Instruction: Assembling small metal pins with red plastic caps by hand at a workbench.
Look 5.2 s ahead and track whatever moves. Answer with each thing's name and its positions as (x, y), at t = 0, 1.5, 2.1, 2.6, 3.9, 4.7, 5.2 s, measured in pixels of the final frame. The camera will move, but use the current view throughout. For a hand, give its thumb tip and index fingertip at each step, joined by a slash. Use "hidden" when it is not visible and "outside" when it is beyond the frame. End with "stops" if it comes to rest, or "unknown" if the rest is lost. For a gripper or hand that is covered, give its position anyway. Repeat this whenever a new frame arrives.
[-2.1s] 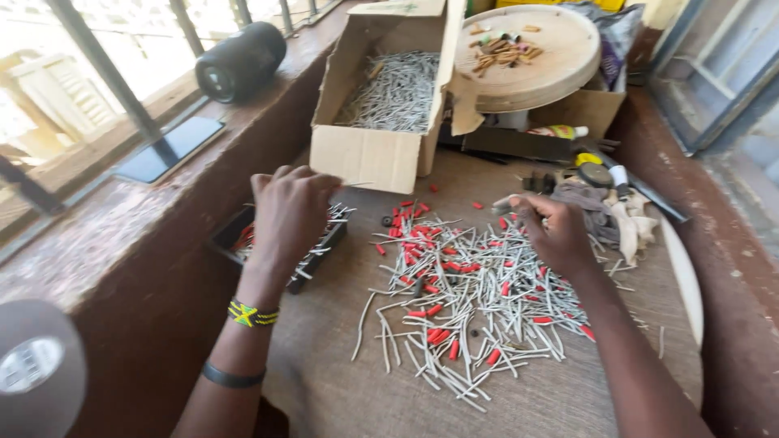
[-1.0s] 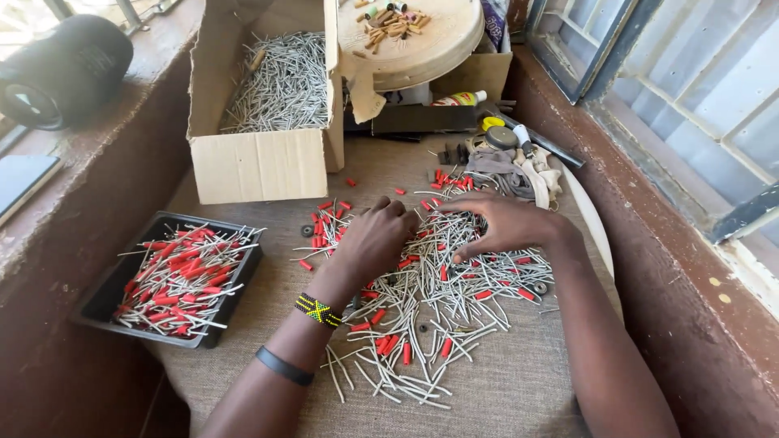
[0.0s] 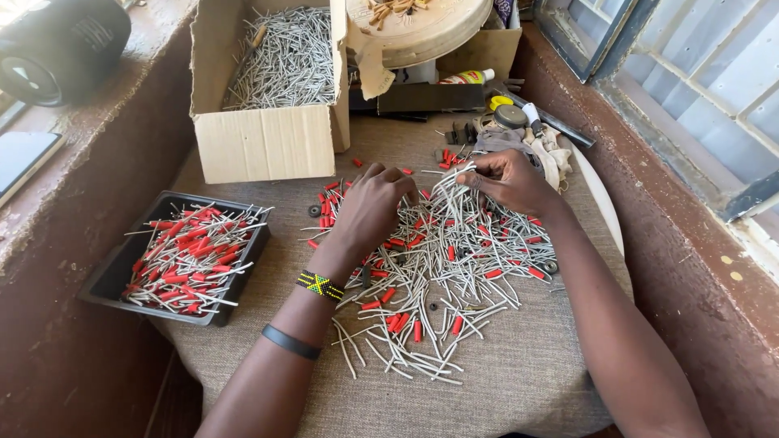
bent grey metal pin: (460, 172) (443, 173) (446, 181) (461, 156) (448, 157) stops
left hand: (391, 203)/(407, 204) (422, 182)/(419, 177) (423, 196)/(420, 191) (421, 231)/(427, 219) (410, 171)/(409, 160) (422, 174)/(418, 166) (421, 174)/(420, 166)
right hand: (470, 177)/(463, 175) (453, 169)/(451, 156) (449, 183)/(442, 171) (465, 162)/(453, 151) (448, 153)/(453, 139) (454, 146)/(462, 141) (455, 150)/(463, 146)

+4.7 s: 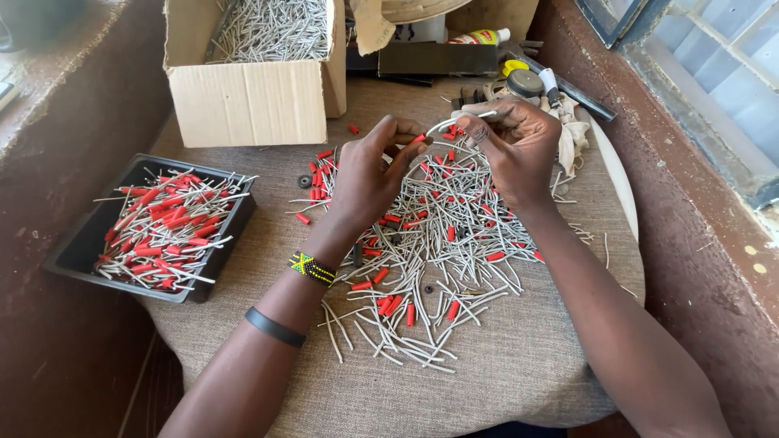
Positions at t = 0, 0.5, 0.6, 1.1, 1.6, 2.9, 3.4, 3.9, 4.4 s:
bent grey metal pin: (455, 120) (453, 120) (453, 119) (448, 127) (452, 133) (429, 140) (430, 138) (432, 140) (422, 140)
left hand: (423, 145)/(419, 135) (422, 145)/(420, 136) (420, 141)/(422, 134) (410, 139)/(421, 136) (428, 151)/(443, 152) (417, 142)/(424, 167) (407, 124)/(408, 173) (420, 145)/(425, 153) (413, 125)/(415, 167)
right hand: (460, 114)/(470, 109) (461, 118)/(470, 114) (457, 118)/(469, 114) (449, 121)/(455, 116) (450, 128)/(452, 119) (441, 134)/(443, 137) (439, 134)/(439, 134) (450, 136)/(444, 136) (438, 134)/(431, 124)

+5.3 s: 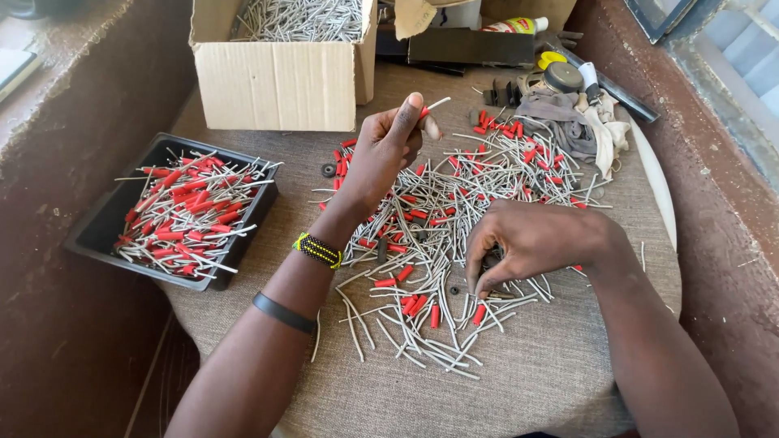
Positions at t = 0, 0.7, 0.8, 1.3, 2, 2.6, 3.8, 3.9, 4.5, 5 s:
red plastic cap: (424, 112) (433, 122) (434, 124) (449, 133) (451, 139) (456, 139) hidden hidden hidden (466, 125)
bent grey metal pin: (437, 103) (446, 114) (448, 115) (464, 134) (469, 135) (471, 136) hidden hidden hidden (476, 125)
thin grey metal pin: (477, 299) (461, 279) (465, 243) (477, 133) (480, 137) (477, 139) hidden hidden hidden (451, 137)
left hand: (418, 96)/(441, 134) (426, 106)/(450, 142) (427, 107)/(449, 142) (444, 121)/(441, 156) (450, 122)/(465, 154) (455, 125)/(469, 157) (455, 136)/(452, 166) (456, 137)/(451, 167) (452, 138)/(451, 174) (445, 114)/(473, 121)
right hand: (477, 295)/(463, 292) (465, 281)/(461, 275) (469, 242)/(462, 232) (492, 135)/(497, 118) (494, 135)/(490, 129) (498, 137)/(487, 138) (482, 150)/(468, 151) (482, 148)/(468, 148) (481, 143)/(468, 143) (494, 126)/(494, 119)

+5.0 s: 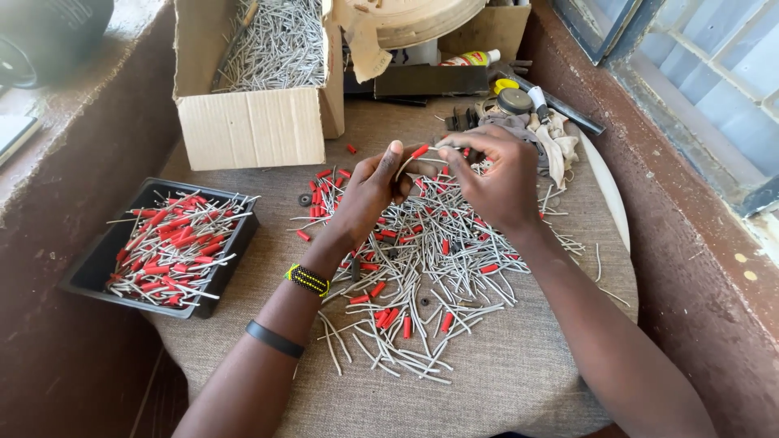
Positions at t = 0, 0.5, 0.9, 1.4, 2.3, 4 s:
bent grey metal pin: (428, 150) (426, 152) (425, 151) (430, 147) (405, 134) hidden
thin grey metal pin: (408, 162) (407, 160) (406, 158) (409, 161) (401, 137) hidden
left hand: (399, 142)/(428, 147) (411, 159)/(416, 156) (412, 160)/(408, 143) (416, 166)/(420, 148) (396, 142)/(405, 148) (379, 179)/(380, 180)
right hand: (444, 150)/(443, 144) (442, 153)/(438, 147) (440, 156)/(435, 148) (445, 148)/(441, 138) (434, 153)/(443, 123) unknown

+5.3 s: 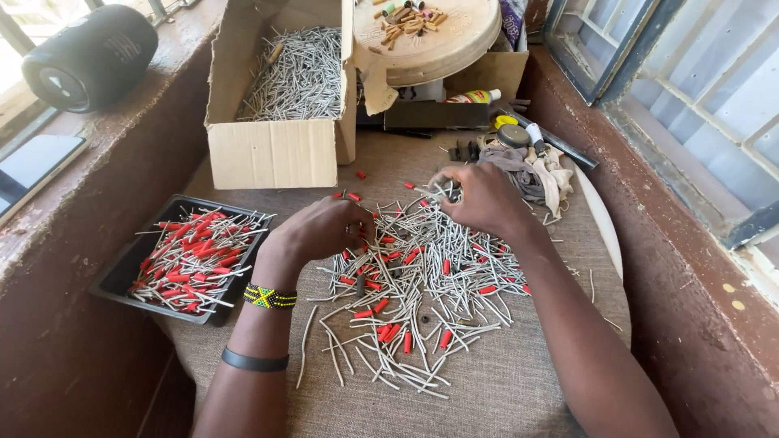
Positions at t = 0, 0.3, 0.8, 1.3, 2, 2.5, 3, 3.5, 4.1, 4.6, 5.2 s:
red plastic cap: hidden (379, 218) (394, 203) (390, 183) (394, 178) (393, 173) (401, 180) (399, 175) (402, 178) (400, 176) (408, 188)
grey metal pin: hidden hidden hidden (414, 201) (418, 185) (414, 181) (413, 188) (410, 178) (411, 182) (414, 179) (417, 193)
left hand: (365, 248)/(373, 242) (381, 226)/(381, 219) (397, 212)/(393, 208) (387, 191)/(391, 182) (397, 184)/(398, 178) (400, 179)/(400, 174) (406, 186)/(405, 180) (394, 178)/(400, 178) (398, 179)/(404, 180) (396, 178)/(401, 179) (405, 187)/(406, 193)
right hand: (444, 211)/(440, 201) (441, 208)/(420, 191) (426, 223)/(419, 212) (420, 198)/(418, 199) (421, 193)/(411, 190) (421, 190)/(419, 182) (415, 191)/(413, 183) (416, 174)/(416, 173) (421, 175)/(416, 179) (422, 178)/(413, 172) (428, 193)/(420, 190)

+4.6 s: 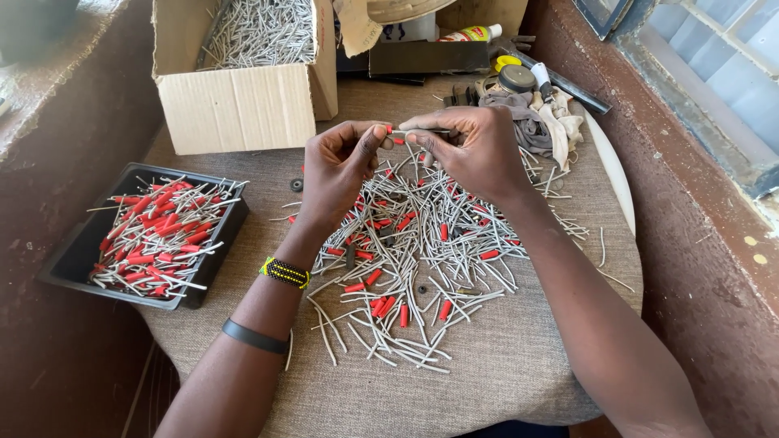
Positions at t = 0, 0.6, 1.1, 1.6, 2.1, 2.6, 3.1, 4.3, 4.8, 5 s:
red plastic cap: (388, 129) (399, 142) (396, 138) (389, 129) (382, 121) (390, 132) (385, 129) (388, 136) hidden hidden
grey metal pin: (405, 131) (409, 148) (410, 149) (399, 131) (398, 122) (399, 132) (399, 119) (397, 135) stops
left hand: (383, 131)/(390, 132) (395, 142)/(397, 149) (393, 137)/(399, 138) (388, 129)/(393, 123) (380, 125)/(388, 121) (386, 133)/(398, 137) (381, 133)/(389, 134) (384, 137)/(399, 155) (383, 137)/(397, 162) (383, 135)/(396, 161)
right hand: (415, 130)/(404, 123) (421, 147)/(412, 145) (410, 134)/(404, 131) (413, 123)/(408, 116) (417, 117)/(410, 113) (407, 120)/(403, 122) (433, 102)/(430, 86) (413, 123)/(400, 121) (401, 134)/(398, 136) (397, 136)/(394, 129)

